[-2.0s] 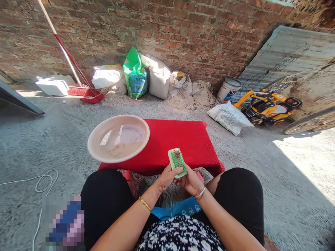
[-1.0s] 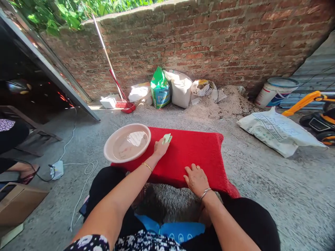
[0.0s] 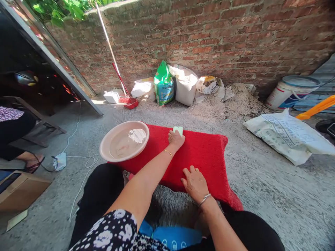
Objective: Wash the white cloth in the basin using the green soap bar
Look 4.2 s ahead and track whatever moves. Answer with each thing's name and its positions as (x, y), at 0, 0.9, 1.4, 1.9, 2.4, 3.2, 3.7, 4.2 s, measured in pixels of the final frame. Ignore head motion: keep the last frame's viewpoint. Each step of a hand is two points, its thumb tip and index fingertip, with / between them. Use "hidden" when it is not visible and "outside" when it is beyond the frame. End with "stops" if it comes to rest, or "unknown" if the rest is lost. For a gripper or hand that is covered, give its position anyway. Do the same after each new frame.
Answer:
light green scrub brush: (177, 132) (215, 142) (160, 138) (193, 144) (195, 149) (201, 143) (202, 135) (178, 139)
left hand: (182, 137)/(177, 134) (218, 148)/(213, 143) (165, 142)/(160, 138) (196, 151)/(192, 143) (197, 156)/(194, 148) (203, 149)/(200, 142) (206, 141)/(202, 136) (180, 145)/(177, 138)

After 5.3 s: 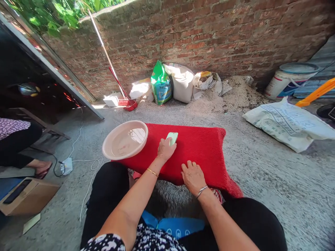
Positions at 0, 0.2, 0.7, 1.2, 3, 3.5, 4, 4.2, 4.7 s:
light green scrub brush: (172, 139) (169, 140) (180, 142) (203, 153) (161, 152) (188, 150) (200, 155) (187, 155) (186, 176)
left hand: (175, 144)/(171, 138) (173, 146)/(168, 141) (181, 146)/(178, 140) (206, 161)/(202, 152) (166, 158)/(161, 151) (190, 160)/(186, 152) (200, 163)/(197, 158) (187, 164)/(185, 156) (186, 188)/(185, 173)
right hand: (183, 171)/(183, 168) (184, 171)/(183, 168) (186, 173)/(183, 167) (207, 157)/(204, 154) (199, 164)/(194, 161) (196, 168)/(191, 165) (195, 168)/(190, 166) (195, 168)/(190, 167) (193, 168)/(188, 167)

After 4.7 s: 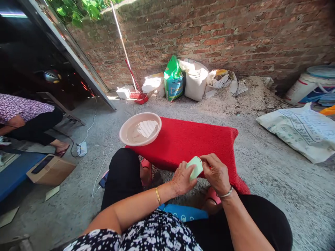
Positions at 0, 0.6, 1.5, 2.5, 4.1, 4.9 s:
light green scrub brush: (194, 168) (176, 166) (171, 155) (189, 140) (234, 164) (228, 164)
left hand: (193, 179)/(194, 166) (176, 177)/(176, 163) (171, 163)/(170, 154) (191, 147)/(188, 141) (235, 175)/(231, 163) (224, 172)/(223, 162)
right hand: (204, 160)/(199, 159) (200, 164)/(195, 164) (198, 167)/(193, 166) (195, 169)/(191, 170) unknown

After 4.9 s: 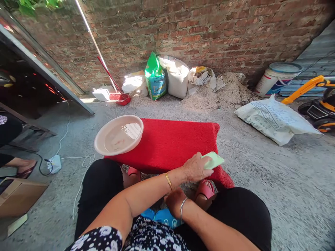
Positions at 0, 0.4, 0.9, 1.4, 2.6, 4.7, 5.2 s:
light green scrub brush: (212, 160) (155, 127) (172, 126) (189, 123) (221, 152) (223, 176) (177, 148)
left hand: (209, 170)/(208, 158) (162, 129)/(157, 127) (177, 130)/(173, 126) (194, 127)/(189, 124) (223, 162)/(219, 151) (226, 191)/(223, 177) (180, 156)/(176, 148)
right hand: (171, 204)/(169, 203) (169, 205)/(169, 201) (171, 203)/(169, 199) (171, 203)/(169, 201) (168, 196)/(161, 194) unknown

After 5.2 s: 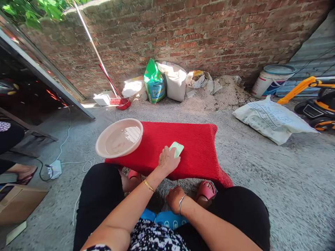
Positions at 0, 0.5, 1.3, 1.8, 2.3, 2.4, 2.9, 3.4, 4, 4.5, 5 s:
light green scrub brush: (176, 149) (185, 149) (217, 166) (167, 136) (212, 155) (177, 140) (191, 149) (186, 148) (193, 155) (169, 139) (171, 140)
left hand: (179, 158)/(176, 150) (187, 158)/(184, 150) (217, 175)/(215, 165) (173, 140)/(169, 136) (213, 165)/(211, 156) (179, 146)/(176, 141) (193, 160)/(191, 151) (187, 158)/(185, 150) (195, 166)/(192, 157) (173, 147)/(170, 141) (175, 147)/(171, 141)

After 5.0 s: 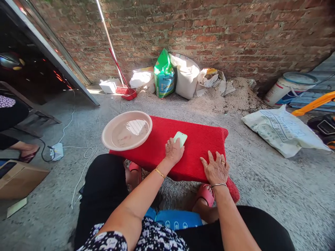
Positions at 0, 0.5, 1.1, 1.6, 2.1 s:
light green scrub brush: (180, 139) (176, 137) (192, 151) (194, 153) (189, 156)
left hand: (183, 147)/(178, 140) (179, 144)/(176, 138) (193, 155)/(193, 151) (187, 150)/(197, 154) (185, 155)/(194, 162)
right hand: (202, 159)/(209, 152) (202, 158)/(209, 152) (203, 156)/(208, 152) (196, 155)/(190, 151) (190, 162)/(185, 154)

